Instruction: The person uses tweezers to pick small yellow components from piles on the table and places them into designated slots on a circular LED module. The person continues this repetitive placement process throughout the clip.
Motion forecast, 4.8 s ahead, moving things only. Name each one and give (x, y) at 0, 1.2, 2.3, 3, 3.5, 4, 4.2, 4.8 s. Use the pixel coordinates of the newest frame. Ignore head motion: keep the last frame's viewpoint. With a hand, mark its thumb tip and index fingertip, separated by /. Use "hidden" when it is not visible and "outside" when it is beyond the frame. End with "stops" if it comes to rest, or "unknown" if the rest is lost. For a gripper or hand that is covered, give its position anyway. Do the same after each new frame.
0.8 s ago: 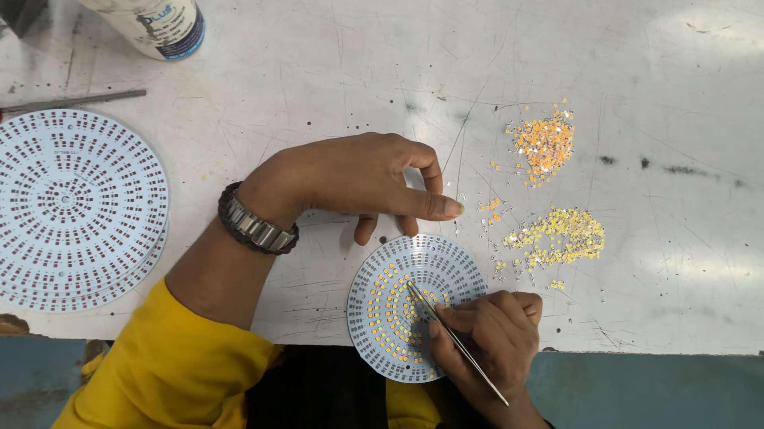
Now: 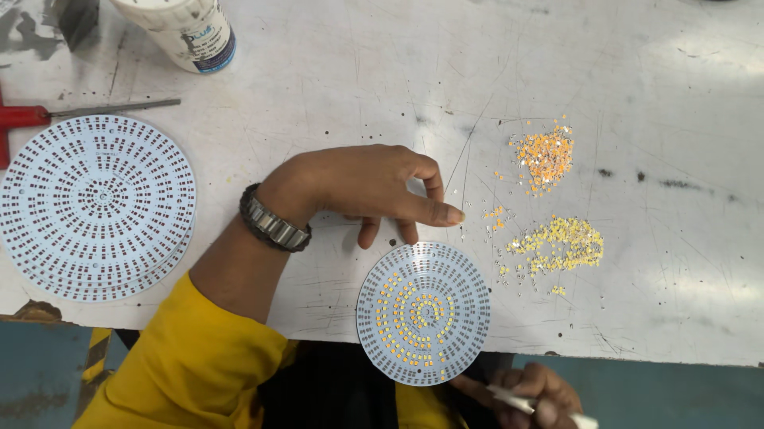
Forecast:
metal tweezers: (537, 408) (551, 377) (584, 330) (540, 338) (546, 360) (594, 252) (589, 282) (578, 281)
round LED board with yellow chips: (423, 312) (423, 295) (417, 268) stops
left hand: (454, 223)/(423, 218) (473, 367)/(458, 357) (426, 134)/(390, 164) (437, 157)/(402, 193) (430, 168)/(397, 194) (426, 177)/(394, 199) (426, 186)/(397, 203) (424, 186)/(397, 203)
right hand: (550, 405)/(524, 395) (526, 368)/(514, 364) (573, 318)/(556, 298) (525, 320)/(533, 320) (530, 346)/(538, 340) (579, 238)/(586, 233) (572, 263)/(582, 259) (568, 267)/(574, 264)

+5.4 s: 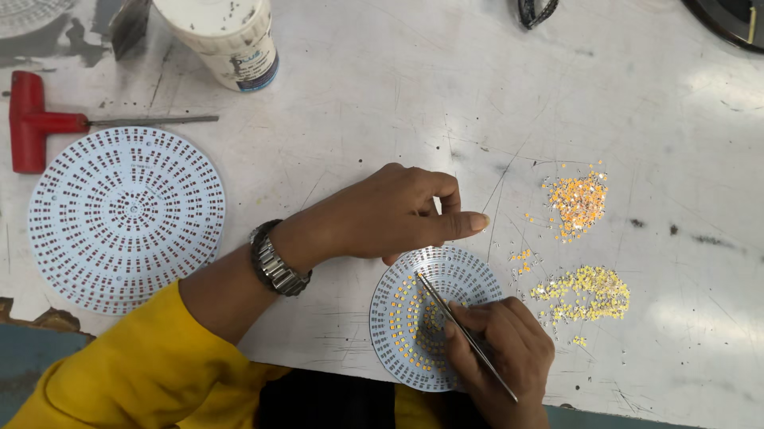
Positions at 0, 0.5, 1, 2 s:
metal tweezers: (467, 336) (541, 338) (544, 328) (465, 336)
right hand: (448, 321)/(457, 309) (521, 313)/(533, 306) (527, 308)/(539, 301) (448, 320)/(459, 310)

